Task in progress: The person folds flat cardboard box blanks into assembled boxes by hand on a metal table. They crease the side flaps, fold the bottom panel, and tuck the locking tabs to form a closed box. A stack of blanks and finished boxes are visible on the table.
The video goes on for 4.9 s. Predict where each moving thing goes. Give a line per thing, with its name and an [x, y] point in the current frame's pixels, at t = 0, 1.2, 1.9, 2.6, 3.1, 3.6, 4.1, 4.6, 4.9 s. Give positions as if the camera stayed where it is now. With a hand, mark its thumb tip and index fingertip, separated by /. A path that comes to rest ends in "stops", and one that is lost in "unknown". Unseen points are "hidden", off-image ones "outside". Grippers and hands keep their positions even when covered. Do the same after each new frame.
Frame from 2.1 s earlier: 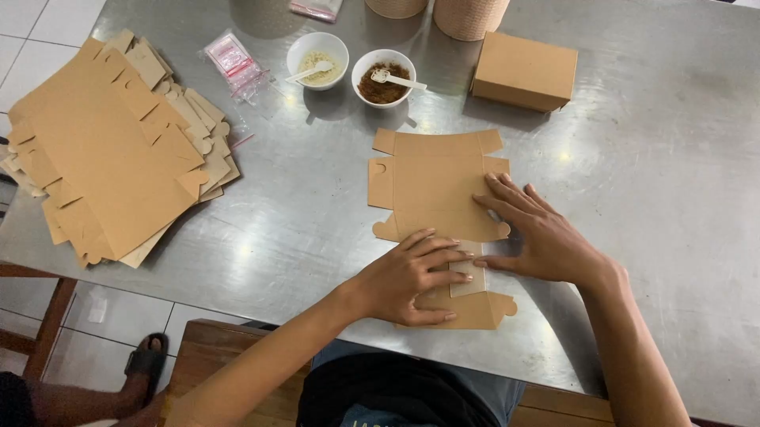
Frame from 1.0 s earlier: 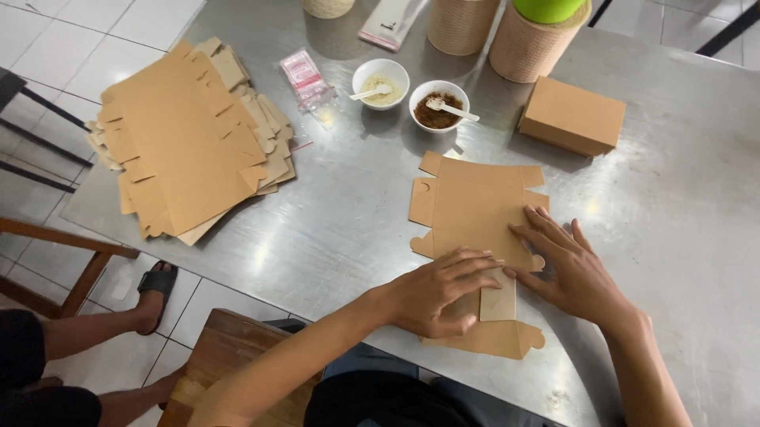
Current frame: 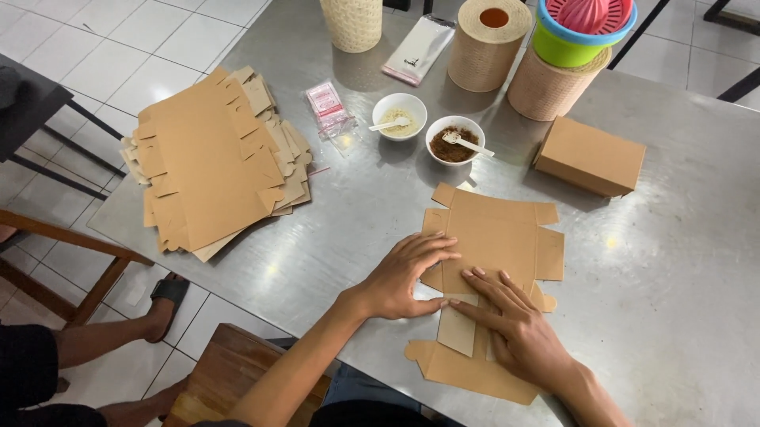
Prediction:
flat brown cardboard box blank: [489, 282] [486, 278] [484, 282] [505, 328] [426, 281] [433, 296] [441, 303] [433, 303] [428, 304]
left hand: [450, 305]/[460, 258] [451, 302]/[473, 249] [434, 330]/[468, 285] [460, 291]/[447, 267] [434, 205]/[440, 199] [469, 240]/[472, 236] [488, 295]/[491, 257] [489, 307]/[491, 247] [477, 312]/[489, 254]
right hand: [497, 319]/[452, 301] [498, 312]/[454, 297] [534, 316]/[485, 294] [511, 351]/[522, 309] [493, 336]/[489, 359] [560, 283]/[552, 271] [537, 291]/[545, 253] [495, 331]/[500, 265] [496, 341]/[509, 253]

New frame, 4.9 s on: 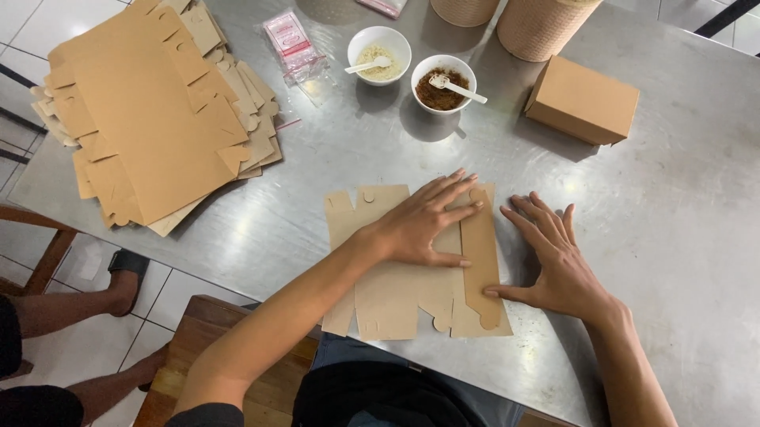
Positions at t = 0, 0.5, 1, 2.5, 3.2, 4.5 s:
left hand: [470, 272]/[479, 211] [473, 266]/[486, 193] stops
right hand: [488, 298]/[501, 209] [490, 223]/[515, 182] [499, 280]/[523, 194] [493, 270]/[513, 201] [497, 285]/[511, 203] [499, 290]/[513, 207]

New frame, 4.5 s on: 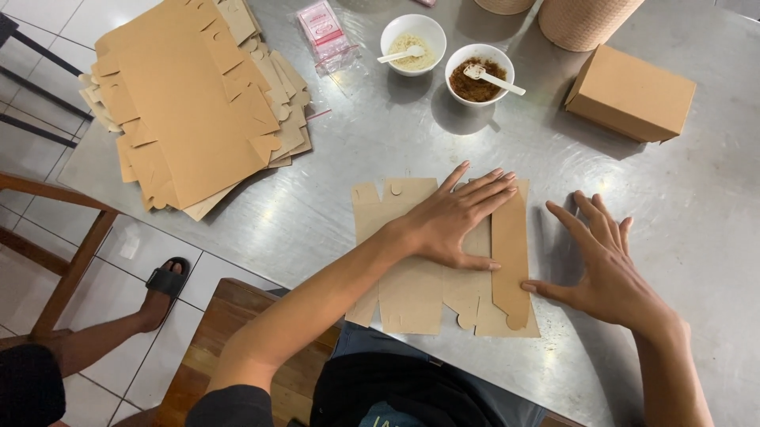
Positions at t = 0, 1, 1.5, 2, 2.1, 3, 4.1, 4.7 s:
left hand: [500, 271]/[516, 189] [495, 242]/[513, 190] [487, 226]/[497, 204] [489, 230]/[500, 208] [490, 230]/[501, 208] [491, 221]/[499, 195] [487, 224]/[501, 197] [485, 224]/[501, 198]
right hand: [528, 290]/[547, 204] [510, 257]/[534, 203] [505, 255]/[524, 208] [505, 257]/[524, 211] [506, 257]/[524, 210] [504, 246]/[530, 200] [521, 251]/[552, 191] [523, 242]/[552, 185]

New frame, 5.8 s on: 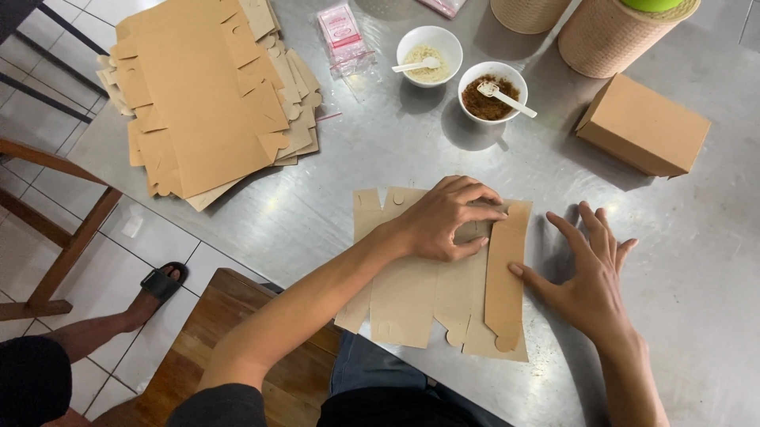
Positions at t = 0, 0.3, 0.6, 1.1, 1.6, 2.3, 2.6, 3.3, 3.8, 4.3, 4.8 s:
flat brown cardboard box blank: [437, 270] [437, 271] [439, 271] [458, 275] [471, 247] [450, 237] stops
left hand: [485, 241]/[506, 218] [488, 243]/[512, 218] [482, 239]/[511, 221] [489, 250]/[504, 219] [499, 326]/[504, 270] [478, 323]/[474, 257] [468, 320]/[473, 253] [468, 319]/[474, 253] [466, 320]/[473, 253] [457, 302]/[470, 268] [379, 324]/[377, 302]
right hand: [516, 272]/[546, 217] [525, 244]/[550, 212] [499, 264]/[530, 225] [571, 268]/[580, 222] [550, 327]/[569, 305] [490, 336]/[491, 310] [481, 342]/[486, 288] [482, 326]/[486, 278] [481, 337]/[486, 279] [480, 312]/[487, 276] [485, 331]/[490, 276]

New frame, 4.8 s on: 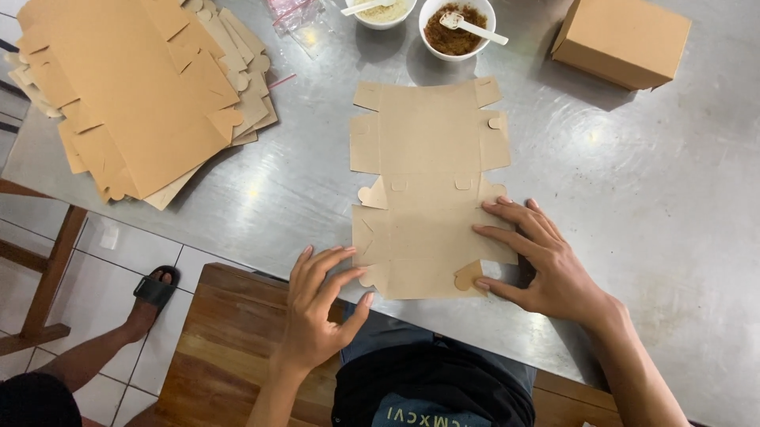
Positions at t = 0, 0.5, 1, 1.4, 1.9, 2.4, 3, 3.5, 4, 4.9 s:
left hand: [370, 295]/[364, 273] [388, 306]/[387, 277] [397, 275]/[400, 255] [395, 269]/[399, 220] [394, 299]/[404, 216] [392, 268]/[403, 217] [390, 293]/[404, 216] [391, 272]/[402, 212] [389, 280]/[405, 215] [391, 285]/[405, 215]
right hand: [478, 282]/[475, 227] [473, 258]/[455, 233] [424, 274]/[417, 247] [402, 288]/[414, 248] [405, 283]/[415, 248] [406, 280]/[413, 247] stops

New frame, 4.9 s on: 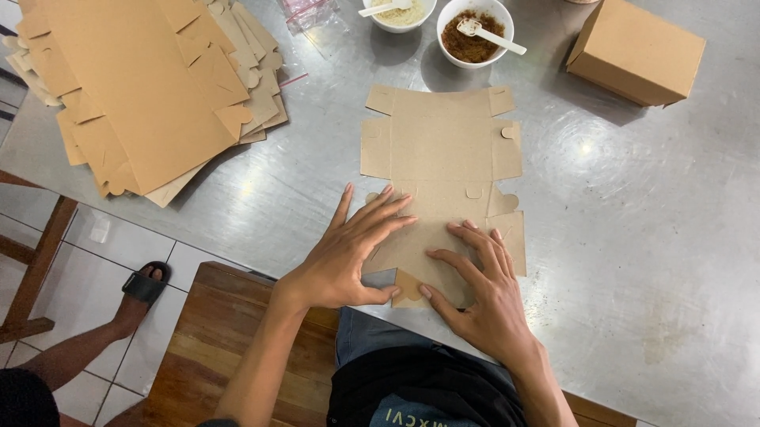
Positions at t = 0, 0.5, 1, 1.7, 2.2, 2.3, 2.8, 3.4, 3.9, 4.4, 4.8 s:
left hand: [402, 292]/[420, 222] [406, 273]/[416, 221] [401, 290]/[420, 231] [404, 277]/[418, 233] [405, 279]/[416, 242] [401, 292]/[418, 248] [388, 298]/[398, 285] [410, 253]/[402, 223] [464, 273]/[484, 240] [473, 288]/[477, 248] [476, 288]/[478, 246]
right hand: [422, 287]/[429, 253] [421, 287]/[428, 254] [422, 288]/[429, 253] [421, 288]/[427, 254] [455, 281]/[454, 258] [498, 282]/[474, 260] [512, 293]/[497, 281] [503, 255]/[521, 259] [493, 259]/[488, 247] [489, 252]/[504, 224] [493, 234]/[509, 203]

